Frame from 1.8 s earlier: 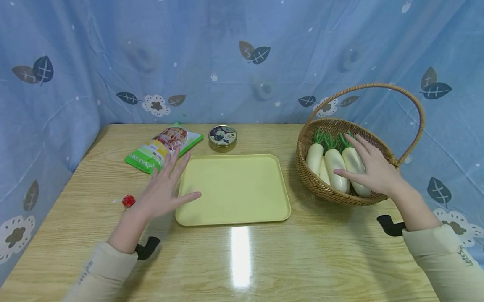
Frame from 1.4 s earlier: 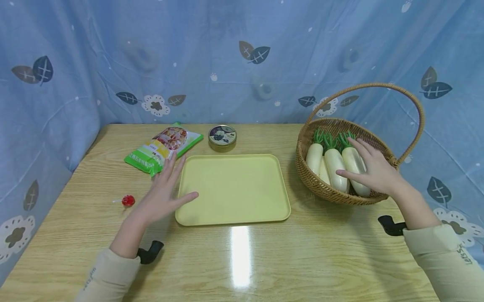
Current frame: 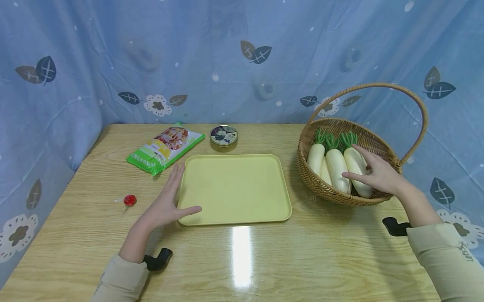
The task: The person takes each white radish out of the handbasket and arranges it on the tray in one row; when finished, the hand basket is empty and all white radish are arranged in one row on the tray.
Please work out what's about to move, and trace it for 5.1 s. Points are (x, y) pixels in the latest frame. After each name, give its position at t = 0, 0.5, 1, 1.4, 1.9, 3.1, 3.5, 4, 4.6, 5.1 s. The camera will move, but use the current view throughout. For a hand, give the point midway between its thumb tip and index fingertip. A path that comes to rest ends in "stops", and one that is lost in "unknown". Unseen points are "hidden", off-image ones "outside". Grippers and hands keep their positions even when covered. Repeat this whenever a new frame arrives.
white radish with green leaves: (358, 170) (358, 170) (358, 170) (358, 170) (356, 171) (360, 168) (360, 165) (361, 161) (348, 165) (339, 171)
right hand: (352, 159) (353, 160) (355, 161) (355, 163) (354, 163) (359, 158) (360, 155) (360, 150) (347, 153) (339, 158)

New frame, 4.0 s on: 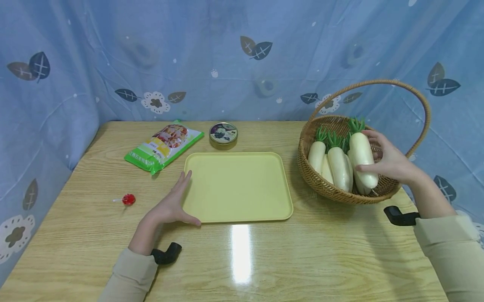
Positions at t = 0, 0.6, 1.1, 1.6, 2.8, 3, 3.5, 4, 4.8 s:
white radish with green leaves: (363, 160) (351, 164) (342, 170) (332, 175) (290, 185) (284, 187) (270, 190) (259, 190) (238, 192)
right hand: (362, 149) (350, 152) (341, 157) (330, 162) (287, 174) (281, 176) (267, 181) (255, 181) (234, 185)

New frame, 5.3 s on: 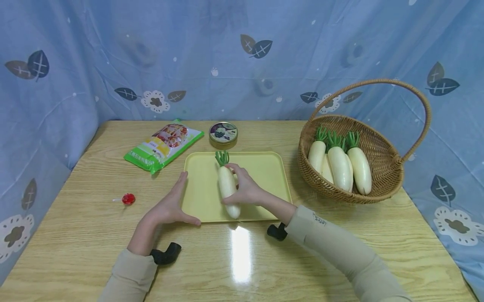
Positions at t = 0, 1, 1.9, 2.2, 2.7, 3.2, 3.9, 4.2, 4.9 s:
white radish with green leaves: (228, 191) (214, 192) (197, 192) stops
right hand: (224, 184) (208, 184) (192, 183) (189, 183) (188, 183) (194, 181) (203, 178) (208, 175) (220, 176)

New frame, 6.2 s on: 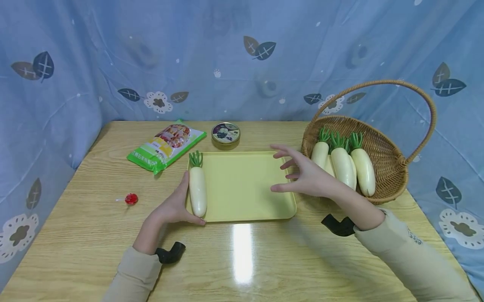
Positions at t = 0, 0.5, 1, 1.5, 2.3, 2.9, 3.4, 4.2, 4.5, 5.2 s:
right hand: (272, 166) (293, 159) (317, 149) (331, 144) (339, 145) (338, 147) (340, 150) (335, 157) stops

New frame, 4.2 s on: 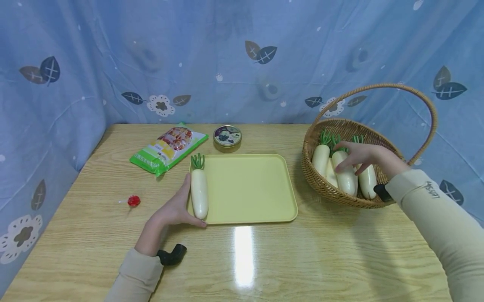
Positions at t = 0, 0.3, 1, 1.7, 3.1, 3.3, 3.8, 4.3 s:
white radish with green leaves: (345, 173) (346, 173) (348, 172) (352, 167) (360, 169) (357, 170) (348, 176) (331, 182)
right hand: (336, 160) (336, 161) (340, 159) (345, 151) (358, 148) (356, 150) (346, 155) (330, 160)

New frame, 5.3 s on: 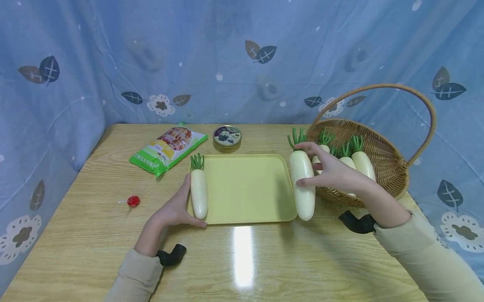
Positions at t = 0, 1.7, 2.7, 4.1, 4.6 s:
white radish with green leaves: (303, 185) (253, 190) (231, 193) (215, 195) (215, 195)
right hand: (298, 164) (248, 174) (227, 177) (209, 181) (209, 181)

